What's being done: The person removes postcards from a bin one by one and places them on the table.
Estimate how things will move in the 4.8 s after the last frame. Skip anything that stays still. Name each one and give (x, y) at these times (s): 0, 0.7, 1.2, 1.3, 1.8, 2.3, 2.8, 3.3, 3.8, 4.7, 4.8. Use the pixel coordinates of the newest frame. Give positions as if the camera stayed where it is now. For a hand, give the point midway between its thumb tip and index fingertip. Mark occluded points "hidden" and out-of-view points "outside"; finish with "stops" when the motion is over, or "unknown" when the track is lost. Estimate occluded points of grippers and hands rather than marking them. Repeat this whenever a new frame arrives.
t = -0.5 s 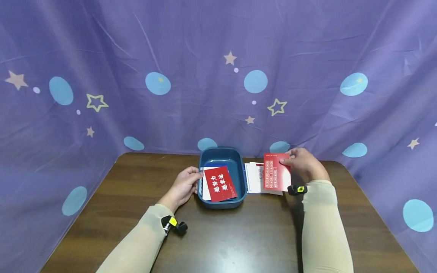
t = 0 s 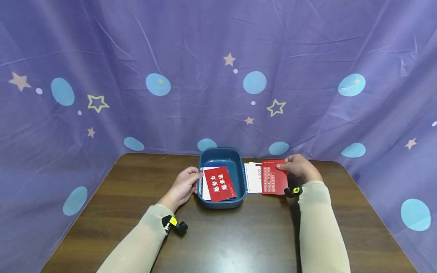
red postcard with small white text: (274, 177) (272, 179) (269, 177) (268, 177) (250, 181) stops
red postcard with large Chinese characters: (221, 184) (221, 184) (221, 184) (221, 184) (221, 184) (221, 184) (221, 184) (215, 184) (217, 179) (247, 161) (253, 160)
right hand: (274, 168) (274, 170) (274, 171) (273, 171) (268, 161) (232, 163) (212, 164) (213, 171) (215, 166) (249, 155) (256, 155)

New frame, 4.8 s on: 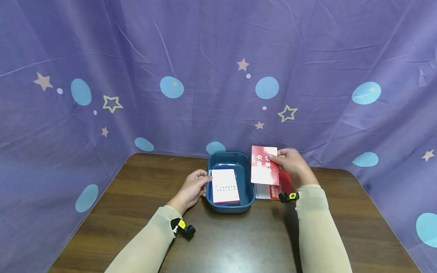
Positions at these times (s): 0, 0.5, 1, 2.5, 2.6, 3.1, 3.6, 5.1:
red postcard with large Chinese characters: (265, 165) (280, 171) (286, 179) (284, 186) (284, 186) (283, 187) (287, 193) (287, 193)
right hand: (265, 160) (280, 166) (285, 174) (287, 180) (286, 180) (286, 180) (269, 165) (222, 177)

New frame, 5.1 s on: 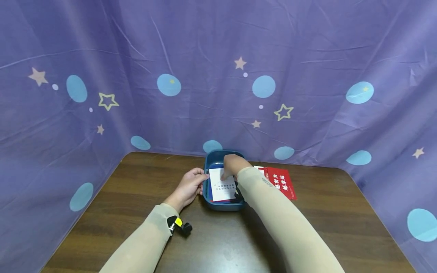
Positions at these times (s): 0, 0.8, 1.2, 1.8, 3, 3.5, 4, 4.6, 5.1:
white postcard with blue text: (223, 184) (230, 170) (255, 166) (290, 171) (286, 181) stops
right hand: (219, 175) (227, 157) (254, 149) (288, 157) (286, 176) (274, 175) (270, 176) (269, 168) (238, 164)

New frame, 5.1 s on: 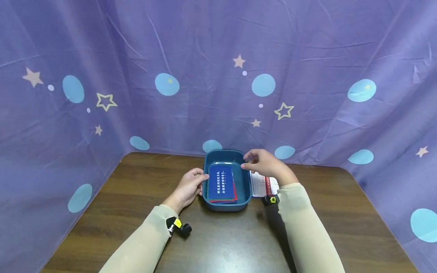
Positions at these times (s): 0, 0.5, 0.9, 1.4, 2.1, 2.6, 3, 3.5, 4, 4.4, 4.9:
blue postcard with white text: (221, 183) (221, 183) (222, 183) (222, 181) (240, 169) (266, 167) (285, 165) (292, 175) (288, 181) stops
right hand: (238, 164) (217, 163) (214, 168) (219, 166) (238, 155) (265, 156) (285, 156) (293, 167) (288, 172) (289, 175) (289, 177)

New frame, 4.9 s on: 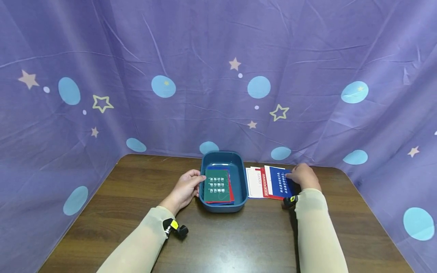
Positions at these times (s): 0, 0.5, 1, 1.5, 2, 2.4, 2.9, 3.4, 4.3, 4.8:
green postcard with white text: (217, 186) (217, 186) (217, 186) (217, 186) (215, 186) (218, 185) (226, 175) (248, 167) (288, 168) (288, 179)
right hand: (285, 177) (277, 166) (261, 157) (227, 163) (212, 172) (215, 175) (223, 159) (253, 161) (289, 162) (289, 173)

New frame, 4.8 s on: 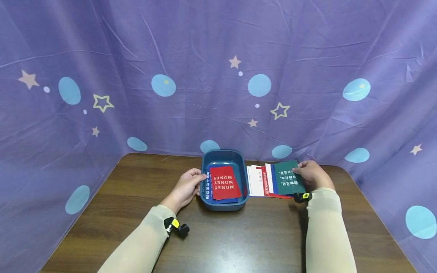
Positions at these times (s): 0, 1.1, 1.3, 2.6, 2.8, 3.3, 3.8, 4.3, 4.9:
red MONEY postcard: (225, 183) (225, 183) (225, 183) (225, 183) (225, 183) (224, 183) (223, 184) (228, 172) (250, 160)
right hand: (290, 172) (289, 176) (290, 172) (240, 158) (233, 158) (216, 169) (218, 169) (226, 156) (251, 145)

